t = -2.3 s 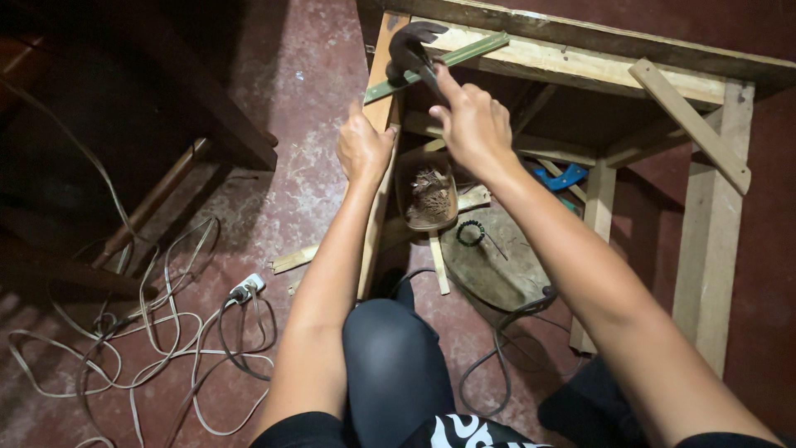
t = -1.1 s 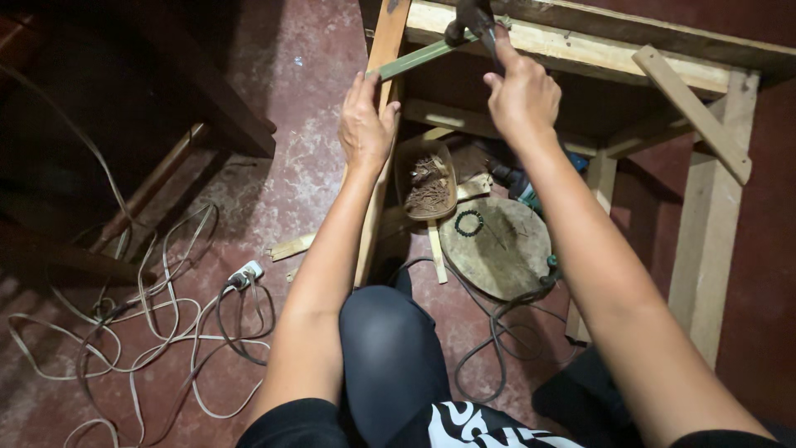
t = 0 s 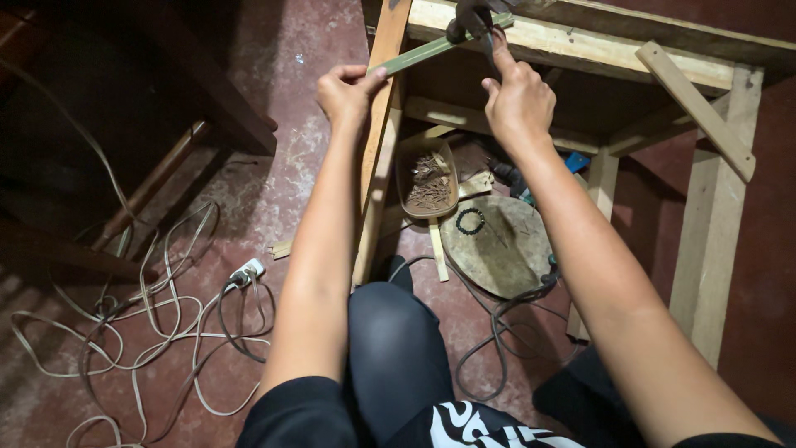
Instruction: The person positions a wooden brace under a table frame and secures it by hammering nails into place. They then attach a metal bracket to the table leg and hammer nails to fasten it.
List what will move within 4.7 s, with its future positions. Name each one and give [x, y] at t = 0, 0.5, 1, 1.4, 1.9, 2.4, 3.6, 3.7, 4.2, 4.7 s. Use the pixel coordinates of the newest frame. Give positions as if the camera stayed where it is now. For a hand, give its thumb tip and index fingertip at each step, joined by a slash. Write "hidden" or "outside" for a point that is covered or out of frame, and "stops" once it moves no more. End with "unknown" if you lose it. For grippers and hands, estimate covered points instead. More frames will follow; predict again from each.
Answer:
claw hammer: [489, 42] [491, 43] [490, 45] [489, 42] [489, 43] [489, 44] [472, 42] [492, 35] [501, 38] [504, 39]
left hand: [379, 70]/[363, 69] [360, 78]/[352, 70] [367, 82]/[360, 79] [375, 82]/[356, 57] [373, 80]/[361, 58] [400, 94]/[364, 108] [393, 119]/[381, 57] [397, 115]/[383, 53] [394, 57]/[395, 54] [357, 56]/[358, 58]
right hand: [488, 83]/[497, 29] [490, 83]/[498, 32] [491, 85]/[498, 35] [489, 84]/[498, 31] [491, 84]/[498, 35] [486, 85]/[497, 34] [471, 79]/[480, 29] [487, 73]/[500, 21] [495, 75]/[512, 18] [497, 78]/[516, 22]

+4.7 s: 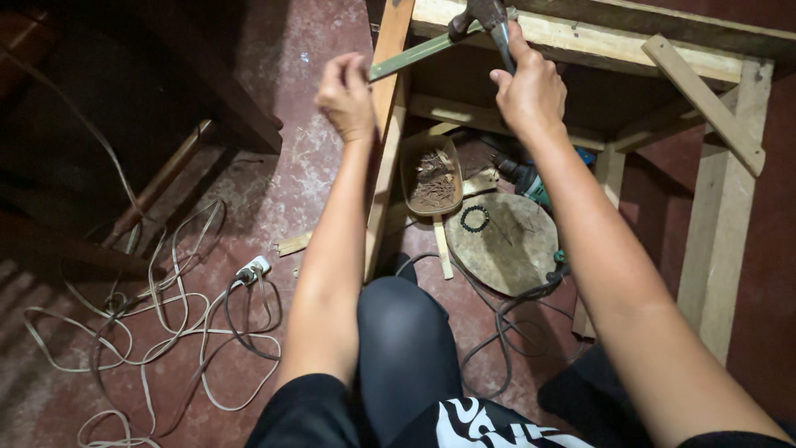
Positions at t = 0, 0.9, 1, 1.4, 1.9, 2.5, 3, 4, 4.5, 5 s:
claw hammer: [501, 37] [500, 38] [500, 39] [499, 38] [499, 38] [499, 35] [498, 35] [532, 32] [538, 25] [544, 22]
left hand: [354, 58]/[355, 60] [395, 68]/[393, 66] [382, 62]/[383, 65] [397, 75]/[354, 52] [386, 73]/[383, 57] [385, 58]/[373, 51] [404, 59]/[385, 55] [410, 82]/[377, 63] [402, 85]/[375, 59] [434, 59]/[423, 47]
right hand: [495, 77]/[513, 20] [494, 78]/[512, 20] [494, 78]/[512, 21] [494, 78]/[512, 20] [493, 78]/[512, 21] [494, 78]/[511, 20] [493, 79]/[507, 23] [533, 68]/[541, 17] [537, 62]/[547, 17] [539, 60]/[554, 9]

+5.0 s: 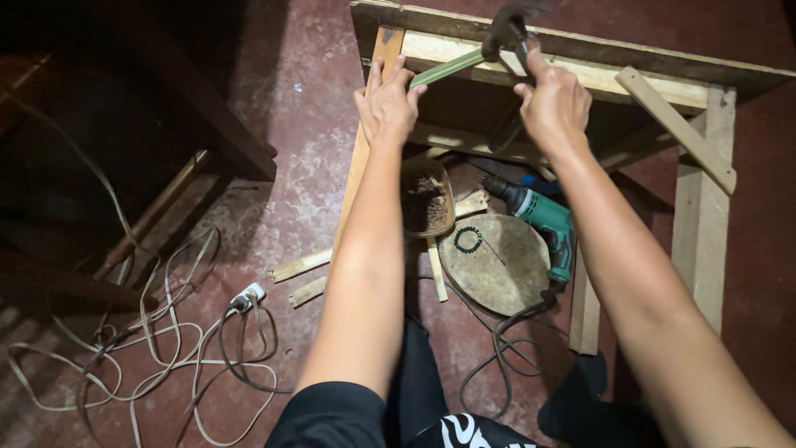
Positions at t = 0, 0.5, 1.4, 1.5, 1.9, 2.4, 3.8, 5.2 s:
claw hammer: [522, 52] [520, 49] [519, 56] [524, 46] [521, 57] [536, 41] [577, 91] [580, 90]
left hand: [422, 86]/[411, 75] [419, 94]/[409, 79] [417, 93]/[408, 79] [416, 94]/[409, 81] [417, 92]/[408, 80] [417, 91]/[409, 79] [493, 125]/[507, 93] [381, 29]/[371, 61]
right hand: [520, 86]/[531, 40] [522, 76]/[525, 32] [520, 82]/[528, 34] [519, 79]/[530, 29] [519, 85]/[530, 42] [531, 82]/[542, 37] [560, 117]/[594, 71] [562, 120]/[596, 71]

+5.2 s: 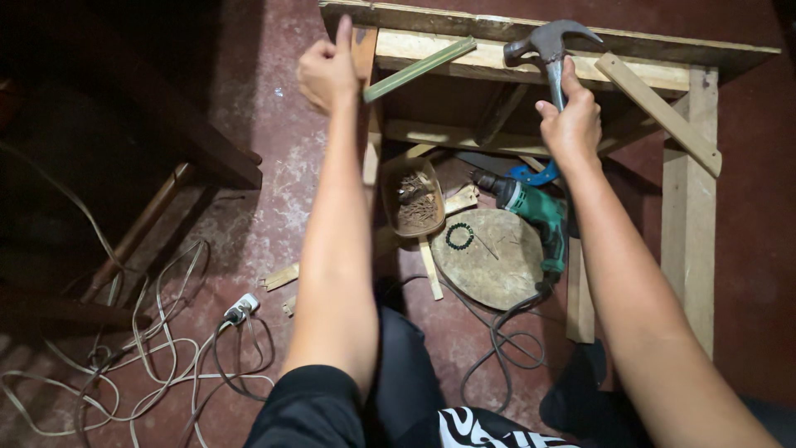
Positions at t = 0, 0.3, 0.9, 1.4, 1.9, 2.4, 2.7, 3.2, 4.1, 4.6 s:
claw hammer: [555, 76] [555, 77] [552, 76] [556, 97] [574, 74] [587, 75] [596, 87] [599, 89] [498, 35] [492, 45]
left hand: [352, 30]/[345, 62] [369, 94]/[350, 84] [378, 62]/[368, 47] [398, 79]/[397, 73] [386, 88]/[406, 66] [389, 81]/[403, 64] stops
right hand: [540, 108]/[569, 56] [541, 108]/[570, 55] [537, 110]/[567, 57] [538, 107]/[566, 69] [556, 92]/[585, 79] [566, 88]/[596, 73] [576, 106]/[603, 86] [579, 105]/[609, 79] [490, 68]/[501, 26] [491, 73]/[496, 31]

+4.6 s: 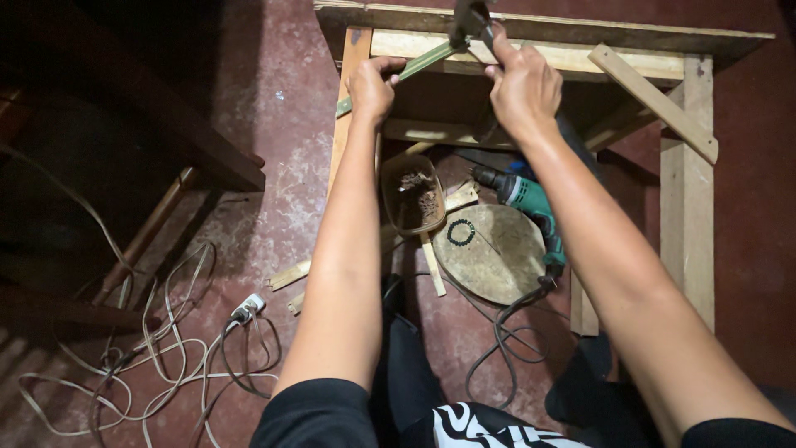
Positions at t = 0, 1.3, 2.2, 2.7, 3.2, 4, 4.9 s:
claw hammer: [490, 40] [503, 20] [501, 28] [494, 33] [501, 32] [486, 44] [495, 28]
left hand: [391, 78]/[397, 60] [390, 77]/[397, 59] [392, 76]/[398, 59] [391, 77]/[398, 61] [389, 73]/[396, 57] [389, 77]/[375, 49] [365, 80]/[371, 55]
right hand: [489, 68]/[494, 26] [503, 47]/[505, 5] [501, 50]/[508, 12] [492, 64]/[496, 20] [496, 49]/[508, 29] [486, 73]/[493, 30] [494, 63]/[502, 15]

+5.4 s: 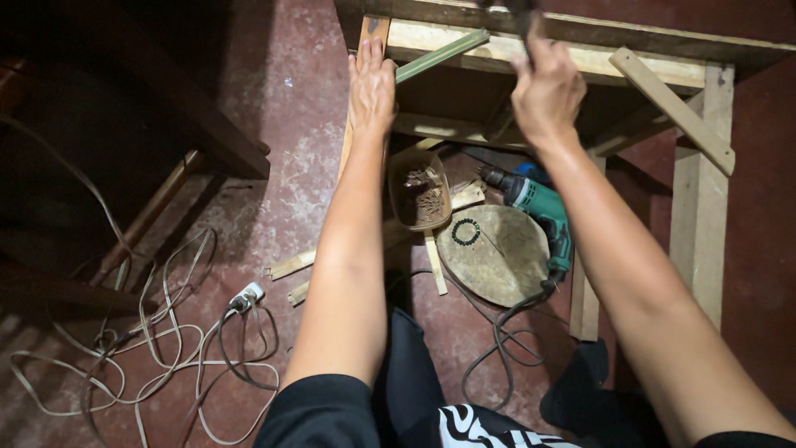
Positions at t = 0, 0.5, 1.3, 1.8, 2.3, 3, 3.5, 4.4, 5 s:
claw hammer: [525, 27] [508, 47] [506, 43] [515, 28] [506, 41] [505, 38] [504, 37] [510, 41] [510, 42]
right hand: [517, 61]/[529, 14] [508, 78]/[516, 34] [507, 75]/[512, 34] [514, 59]/[522, 17] [506, 74]/[514, 32] [506, 70]/[512, 27] [506, 70]/[514, 28] [508, 74]/[517, 31] [509, 76]/[518, 33]

